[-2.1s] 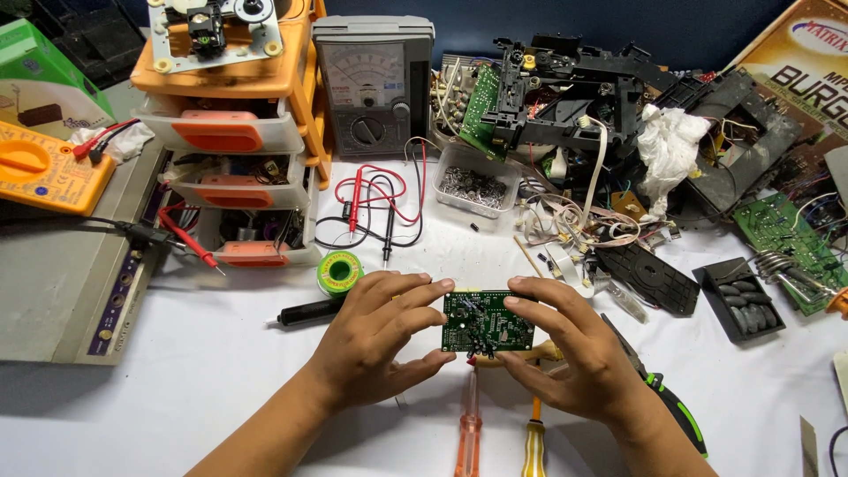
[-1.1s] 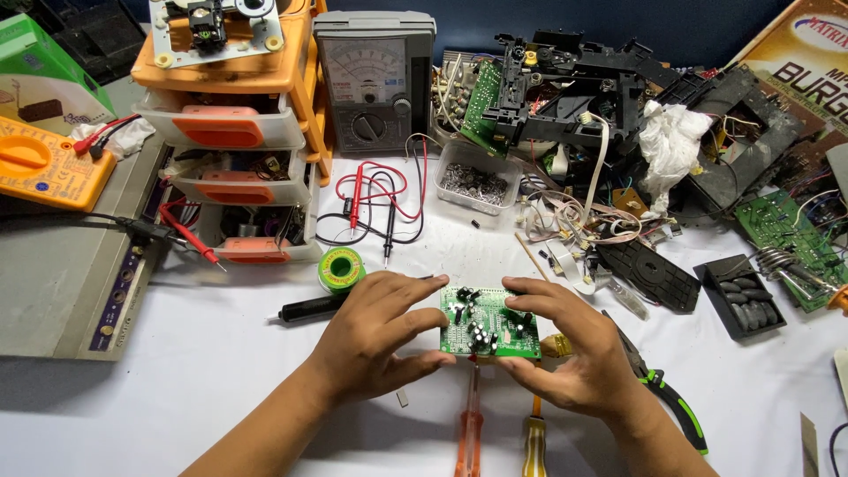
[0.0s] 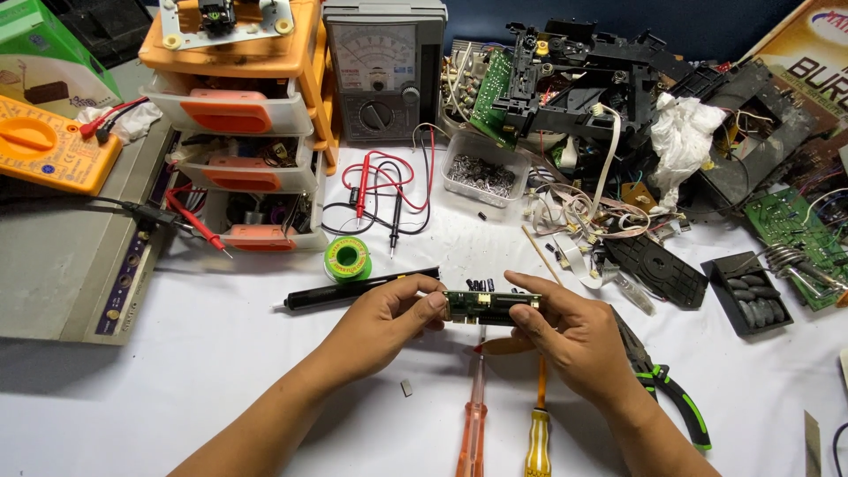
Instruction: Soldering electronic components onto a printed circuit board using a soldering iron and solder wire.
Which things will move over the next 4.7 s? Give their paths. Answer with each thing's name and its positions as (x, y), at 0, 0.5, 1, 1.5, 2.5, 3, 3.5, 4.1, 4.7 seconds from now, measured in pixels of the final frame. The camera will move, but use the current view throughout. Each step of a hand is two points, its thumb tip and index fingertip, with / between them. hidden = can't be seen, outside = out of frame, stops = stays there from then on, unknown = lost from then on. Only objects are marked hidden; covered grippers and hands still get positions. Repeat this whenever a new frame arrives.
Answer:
small green circuit board: (490, 306) (491, 303) (500, 306) (492, 317) (486, 297) (491, 289) (483, 271) (481, 263) (477, 261)
left hand: (441, 299)/(447, 307) (446, 310)/(451, 310) (452, 329)/(455, 309) (461, 350)/(458, 319) (437, 297)/(444, 298) (449, 312)/(449, 303) (447, 316)/(456, 304) (428, 305)/(455, 294) (440, 297)/(460, 291)
right hand: (516, 314)/(510, 278) (529, 309)/(511, 276) (537, 321)/(514, 274) (532, 333)/(501, 285) (525, 304)/(512, 274) (532, 295)/(522, 262) (537, 293)/(535, 247) (519, 292)/(525, 238) (512, 300)/(514, 257)

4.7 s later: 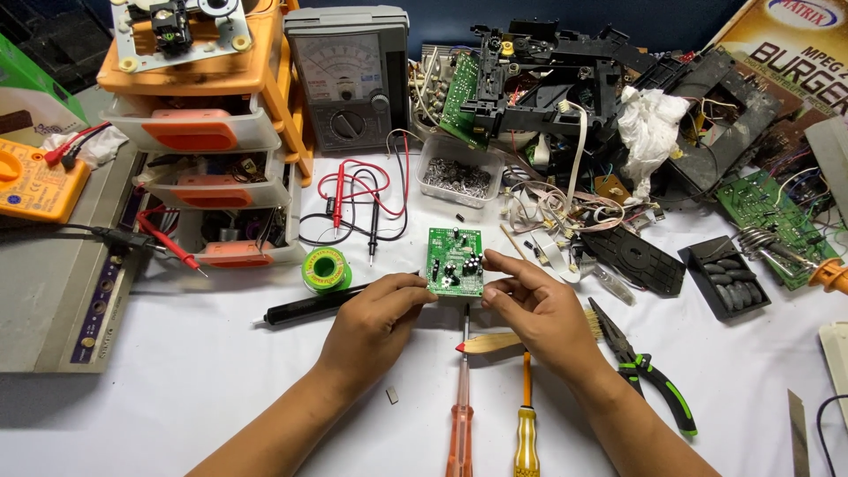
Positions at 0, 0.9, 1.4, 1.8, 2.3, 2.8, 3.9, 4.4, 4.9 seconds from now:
orange soldering iron: (832, 276) (832, 276) (832, 276) (832, 276) outside hidden (586, 341) (576, 341) (574, 340)
green spool of solder wire: (325, 269) (325, 269) hidden hidden hidden (337, 257) (345, 249) stops
left hand: (418, 302)/(437, 294) (429, 305)/(436, 277) (360, 237)/(370, 200) (356, 222)/(344, 239) (384, 218)/(383, 227) (439, 268)/(431, 270) (436, 277)/(432, 282) stops
right hand: (492, 299)/(491, 256) (501, 282)/(500, 229) (768, 329)/(743, 334) outside outside unknown

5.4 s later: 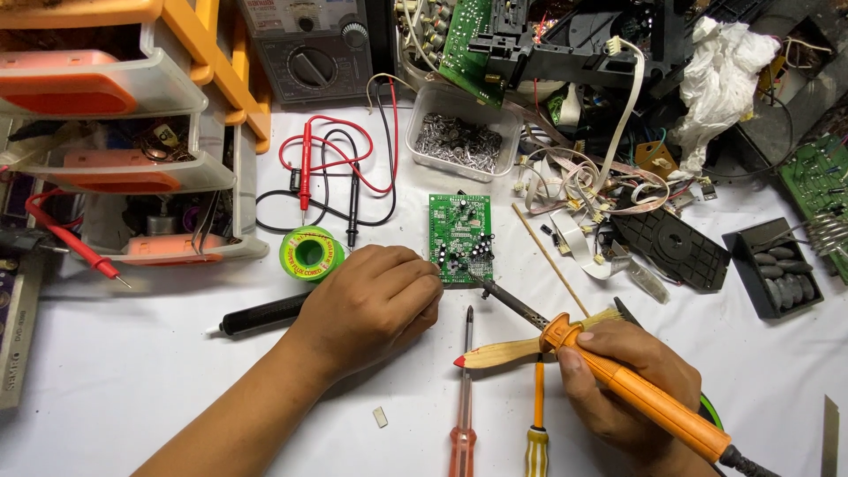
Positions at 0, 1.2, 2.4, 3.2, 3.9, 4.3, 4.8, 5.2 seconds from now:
orange soldering iron: (598, 360) (596, 362) (593, 364) (698, 348) outside outside outside (687, 423)
tiny black capacitor: (546, 228) (546, 228) (546, 228) (546, 228) (546, 228) (551, 245) (559, 274) (540, 406)
left hand: (430, 286)/(425, 292) (429, 281)/(421, 293) (428, 279)/(425, 289) (380, 238)/(377, 251) (515, 270)/(513, 270) (515, 223)/(520, 230) (549, 283)/(545, 280) (529, 412)/(529, 411)
right hand: (568, 349)/(586, 338) (568, 347)/(586, 338) (563, 347)/(583, 339) (677, 332)/(690, 327) outside outside outside (620, 422)/(676, 433)

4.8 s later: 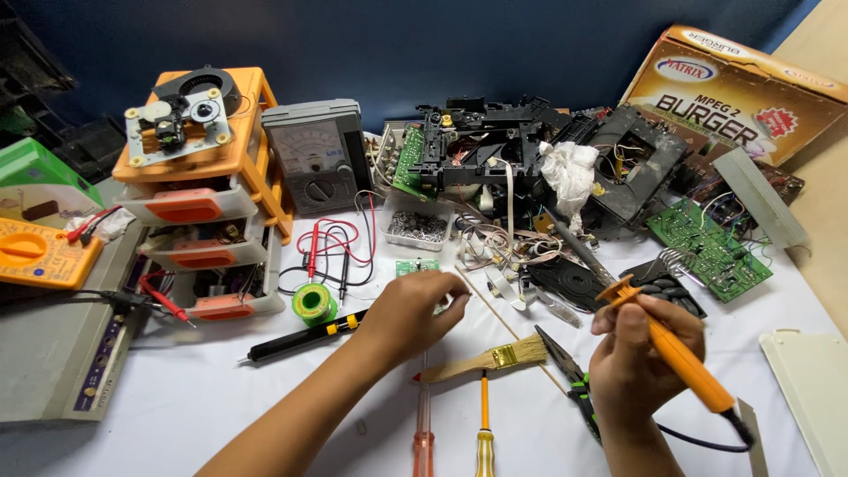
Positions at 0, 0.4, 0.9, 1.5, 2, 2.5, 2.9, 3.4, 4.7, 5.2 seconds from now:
orange soldering iron: (640, 317) (515, 348) (487, 349) (484, 359) (504, 356) (498, 374) (494, 378) stops
tiny black capacitor: (469, 294) (433, 349) (442, 361) (447, 366) (377, 312) (367, 303) stops
left hand: (463, 300)/(461, 300) (430, 357)/(426, 352) (439, 371)/(431, 371) (442, 376)/(444, 365) (374, 320)/(372, 314) (361, 310)/(361, 302) (369, 314)/(366, 306) stops
right hand: (631, 310)/(644, 310) (486, 360)/(501, 348) (459, 367)/(477, 353) (458, 372)/(475, 363) (500, 372)/(499, 352) (503, 383)/(500, 362) (495, 386)/(495, 364) (494, 386)/(493, 365) stops

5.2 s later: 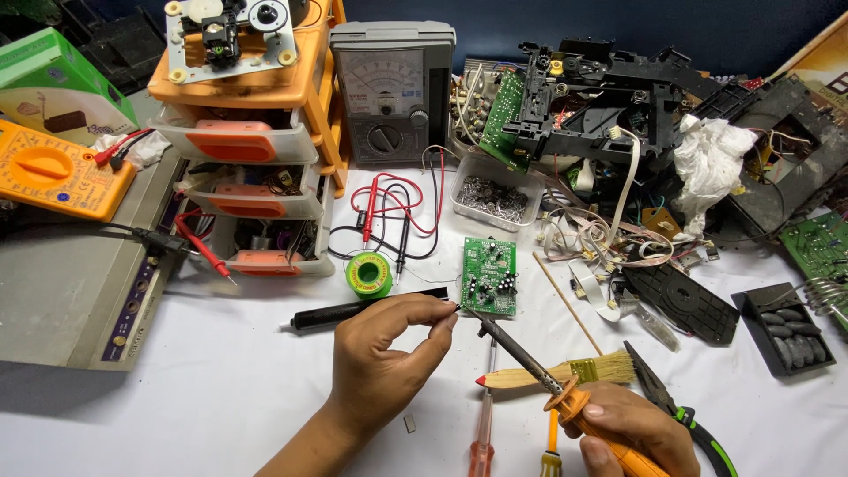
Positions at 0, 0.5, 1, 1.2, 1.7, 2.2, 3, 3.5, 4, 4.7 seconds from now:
orange soldering iron: (592, 423) (595, 417) (671, 303) (649, 292) (625, 380) (583, 413) (574, 412) stops
tiny black capacitor: (457, 306) (452, 303) (427, 285) (423, 282) (423, 286) (434, 292) stops
left hand: (450, 315)/(448, 309) (443, 309)/(444, 303) (419, 295)/(421, 287) (414, 293)/(416, 282) (416, 295)/(415, 287) (427, 302)/(424, 296) stops
right hand: (589, 432)/(590, 403) (594, 428)/(597, 401) (658, 319)/(677, 292) (635, 286)/(660, 274) (619, 383)/(620, 359) (575, 421)/(576, 394) (568, 422)/(568, 391) stops

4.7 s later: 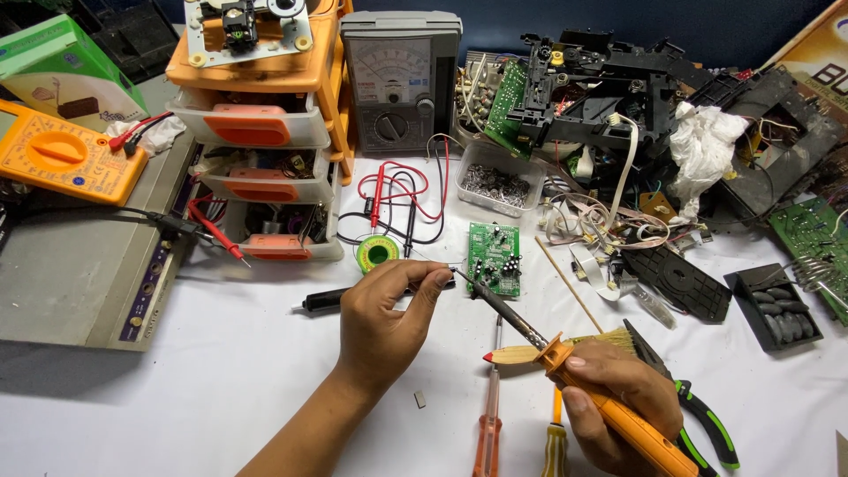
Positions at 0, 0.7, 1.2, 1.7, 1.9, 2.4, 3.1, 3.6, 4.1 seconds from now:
orange soldering iron: (580, 378) (581, 378) (596, 368) (680, 239) (614, 232) (663, 277) outside outside outside
tiny black capacitor: (452, 269) (453, 270) (449, 267) (437, 269) hidden hidden hidden (461, 287) (456, 291)
left hand: (444, 274)/(441, 274) (446, 276)/(443, 273) (444, 274)/(441, 272) (432, 274)/(433, 270) (451, 330)/(458, 326) (440, 336)/(448, 334) (440, 317)/(448, 310) (445, 295)/(458, 287) (443, 299)/(452, 295)
right hand: (574, 388)/(574, 361) (576, 386)/(576, 362) (591, 372)/(594, 347) (656, 239)/(664, 225) (600, 223)/(600, 211) (668, 274)/(656, 262) outside unknown

